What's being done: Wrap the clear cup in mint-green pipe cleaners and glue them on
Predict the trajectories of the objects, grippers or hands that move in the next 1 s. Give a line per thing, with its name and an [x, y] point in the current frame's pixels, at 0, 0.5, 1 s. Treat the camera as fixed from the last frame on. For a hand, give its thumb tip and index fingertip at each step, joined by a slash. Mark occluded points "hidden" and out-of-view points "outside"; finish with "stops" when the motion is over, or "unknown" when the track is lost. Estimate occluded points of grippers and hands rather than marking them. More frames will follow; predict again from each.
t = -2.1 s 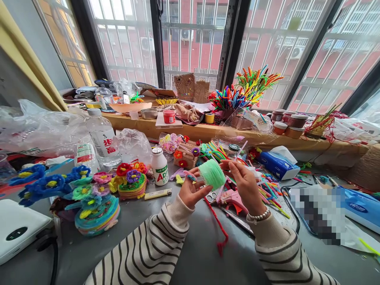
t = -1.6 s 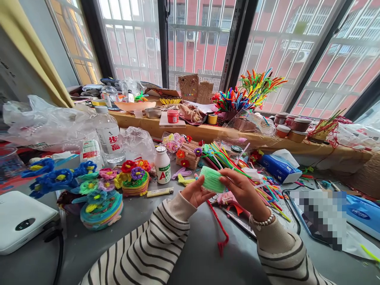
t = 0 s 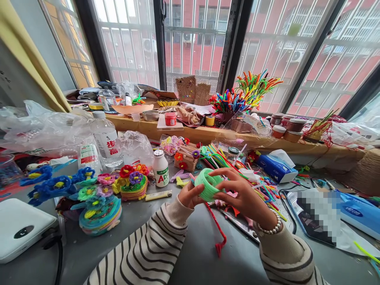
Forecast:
cup wrapped in mint-green pipe cleaners: [209, 184] [180, 169] [175, 169]
left hand: [202, 185]/[207, 177] [166, 167]/[188, 163] [162, 167]/[187, 164]
right hand: [214, 196]/[213, 197] [223, 162]/[228, 165] [216, 154]/[217, 150]

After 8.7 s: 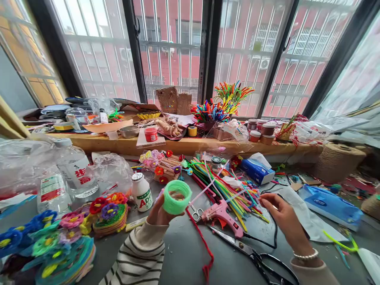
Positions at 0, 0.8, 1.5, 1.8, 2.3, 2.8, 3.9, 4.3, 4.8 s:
cup wrapped in mint-green pipe cleaners: [176, 197] [187, 212] [186, 213] [187, 213] [188, 212] [178, 198] [177, 195] [179, 196] [175, 193]
dark blue tissue pack: [257, 169] [257, 169] [256, 166] [271, 169] [262, 170] [266, 174] stops
teal pipe cleaner: hidden hidden hidden hidden hidden hidden hidden [164, 194] [252, 152]
left hand: [165, 194]/[179, 193] [181, 208]/[188, 203] [179, 209]/[185, 204] [180, 209]/[186, 204] [180, 209]/[187, 203] [169, 196]/[179, 191] [166, 191]/[180, 192] [168, 192]/[182, 192] [164, 190]/[177, 190]
right hand: [261, 200]/[261, 198] [255, 206]/[250, 205] [257, 168]/[259, 165] [273, 166]/[276, 162] [261, 170]/[261, 166] [246, 187]/[246, 184] [231, 191]/[231, 192] [197, 204]/[196, 206] [264, 178]/[266, 182]

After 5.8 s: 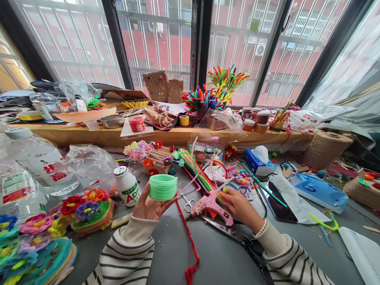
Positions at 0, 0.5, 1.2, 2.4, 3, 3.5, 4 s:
bunch of multicolored pipe cleaners: [201, 174] [201, 174] [201, 174] [205, 167] [201, 165] [202, 165] [202, 180]
right hand: [225, 202]/[218, 197] [218, 179]/[218, 177] [224, 176]/[223, 172] [211, 169]/[211, 165] [208, 170]/[209, 167] [206, 174]/[206, 170] [205, 159]/[206, 155]

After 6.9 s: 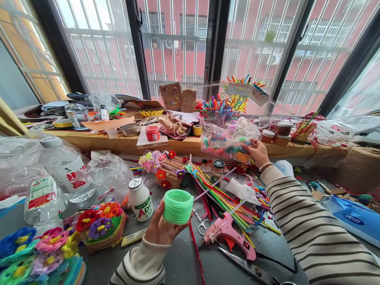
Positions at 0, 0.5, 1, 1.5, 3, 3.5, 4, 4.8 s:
clear plastic clamshell box: hidden [228, 136] [202, 142] [208, 141] stops
orange pipe cleaner: hidden hidden hidden hidden hidden [232, 158] [234, 153] [247, 170]
left hand: [167, 203]/[176, 196] [167, 204]/[179, 199] [167, 204]/[177, 197] [167, 204]/[180, 199] [166, 204]/[181, 203] [166, 204]/[179, 197] [167, 203]/[174, 198] [166, 201]/[172, 195]

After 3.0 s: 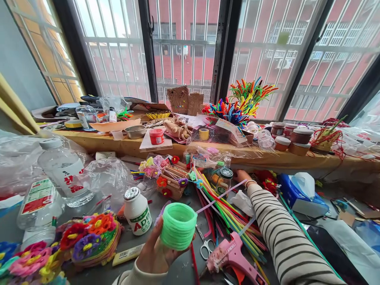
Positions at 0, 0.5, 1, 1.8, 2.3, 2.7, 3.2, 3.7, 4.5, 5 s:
cup wrapped in mint-green pipe cleaners: [179, 226] [179, 224] [178, 221] [177, 217] [174, 216] [168, 219] [171, 233] [177, 248] [175, 271] [181, 284]
orange pipe cleaner: hidden [242, 166] [244, 161] [260, 181] hidden hidden hidden hidden hidden hidden
left hand: [166, 218]/[182, 219] [166, 219]/[181, 209] [167, 217]/[176, 209] [166, 215]/[173, 205] [165, 213]/[171, 201] [155, 217]/[164, 203] [160, 230]/[167, 213] [173, 246]/[173, 229] [169, 280]/[167, 243] [220, 230]/[223, 219]
right hand: [231, 177]/[231, 174] [249, 169]/[249, 166] [255, 165]/[254, 162] [273, 185]/[271, 181] [286, 247]/[279, 244] [281, 279]/[272, 273] [262, 244]/[258, 241] unknown

